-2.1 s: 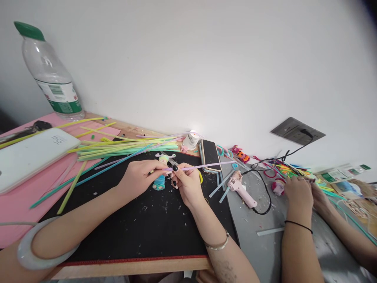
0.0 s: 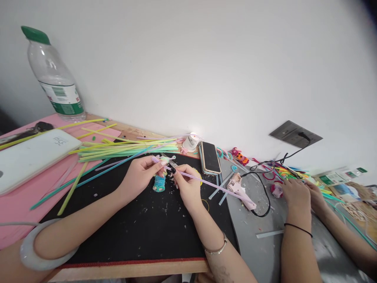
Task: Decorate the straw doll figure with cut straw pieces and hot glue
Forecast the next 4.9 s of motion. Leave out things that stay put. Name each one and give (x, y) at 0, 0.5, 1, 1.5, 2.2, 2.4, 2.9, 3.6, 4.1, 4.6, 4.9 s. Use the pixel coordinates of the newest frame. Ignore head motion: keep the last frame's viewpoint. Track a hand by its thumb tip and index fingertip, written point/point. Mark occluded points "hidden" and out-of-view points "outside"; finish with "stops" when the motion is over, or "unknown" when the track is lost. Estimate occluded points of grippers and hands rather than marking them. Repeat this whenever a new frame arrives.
lilac pipe-cleaner straw: (201, 181) (195, 157) (165, 155) (194, 157) (199, 162) (200, 164) (199, 163) (201, 167) (201, 167) (201, 165) (193, 159)
left hand: (166, 162)/(164, 171) (173, 175)/(165, 184) (173, 192)/(166, 199) (173, 180)/(175, 174) (168, 172)/(172, 170) (169, 172)/(172, 170) (172, 172)/(175, 165) (171, 167)/(171, 165) (170, 165)/(170, 164) (171, 166)/(168, 174) (172, 172)/(167, 181)
right hand: (174, 169)/(174, 175) (177, 168)/(178, 173) (165, 183)/(171, 179) (176, 168)/(180, 170) (181, 165)/(179, 166) (180, 166)/(178, 166) (178, 166)/(178, 171) (177, 166)/(178, 176) (177, 166)/(178, 175) (177, 167)/(177, 172) (174, 169)/(175, 172)

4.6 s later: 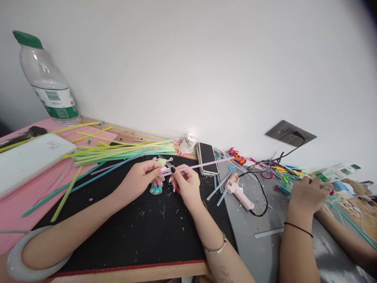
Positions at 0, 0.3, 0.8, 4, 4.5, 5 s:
lilac pipe-cleaner straw: (197, 166) (189, 160) (194, 161) (186, 152) (187, 155) (187, 155)
pink hot glue gun: (237, 189) (237, 189) (237, 189) (201, 174) (191, 176) (191, 176)
left hand: (167, 168)/(165, 176) (168, 174)/(163, 183) (168, 176)/(170, 172) (158, 160)/(158, 157) (164, 165)/(163, 162) (163, 164)/(162, 161)
right hand: (173, 168)/(173, 174) (170, 171)/(171, 174) (175, 168)/(176, 172) (195, 180)/(193, 171) (183, 183)/(179, 169) (184, 184)/(180, 172)

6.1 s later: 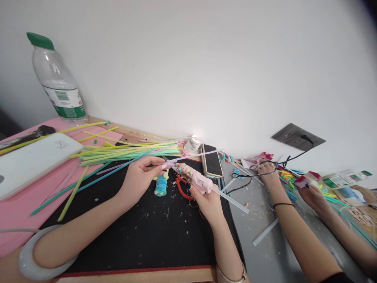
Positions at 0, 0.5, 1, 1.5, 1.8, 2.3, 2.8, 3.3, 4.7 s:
pink hot glue gun: (197, 178) (196, 178) (194, 179) (195, 179) (197, 179) (200, 178) (226, 190) (244, 199) (238, 182)

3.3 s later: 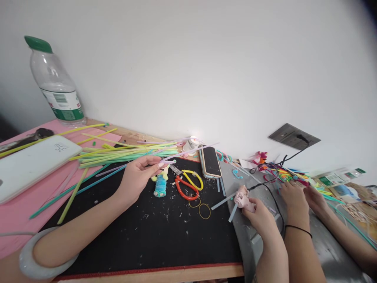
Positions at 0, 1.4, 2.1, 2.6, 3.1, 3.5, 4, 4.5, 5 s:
lilac pipe-cleaner straw: (187, 152) (188, 152) (188, 151) (188, 153) (188, 150) (187, 149) (196, 154) (205, 171) (208, 175)
pink hot glue gun: (243, 198) (236, 182) (238, 187) stops
short translucent glue stick: (233, 214) (233, 214) (237, 204) (229, 183) (223, 166) (222, 183) (222, 185) stops
left hand: (164, 163)/(161, 160) (164, 163)/(162, 160) (164, 163)/(162, 160) (164, 163)/(162, 161) (163, 163)/(161, 160) (164, 163)/(161, 160) (167, 166)/(165, 163) (170, 170)/(168, 168) (175, 177)/(174, 175)
right hand: (244, 207)/(245, 202) (237, 188)/(241, 181) (231, 220)/(229, 223) unknown

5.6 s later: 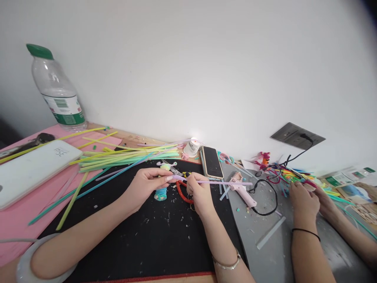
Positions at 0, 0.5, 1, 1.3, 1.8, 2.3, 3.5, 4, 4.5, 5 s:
lilac pipe-cleaner straw: (209, 182) (207, 183) (211, 192) (212, 193) (212, 196) (213, 200) (217, 191) (211, 185) (210, 179) (209, 178)
right hand: (187, 175)/(193, 188) (186, 173)/(185, 182) (186, 175)/(182, 174) (186, 175)/(181, 174) (183, 179)/(181, 176) (183, 179)/(181, 176) (183, 179)/(182, 175) (180, 179)/(181, 177) (185, 175)/(184, 175) (185, 175)/(184, 176)

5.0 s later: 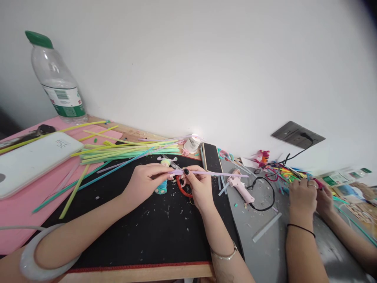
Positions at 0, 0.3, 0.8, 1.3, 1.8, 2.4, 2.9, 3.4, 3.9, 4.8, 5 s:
lilac pipe-cleaner straw: (209, 174) (209, 175) (209, 175) (209, 174) (208, 173) (208, 174) (207, 182) (209, 177) (207, 176) (206, 174) (203, 170)
left hand: (172, 175)/(176, 173) (173, 175)/(176, 172) (174, 176)/(177, 172) (174, 173)/(175, 170) (173, 171)/(173, 168) (172, 169)/(172, 166) (172, 169)/(171, 166) (176, 176)/(177, 171) stops

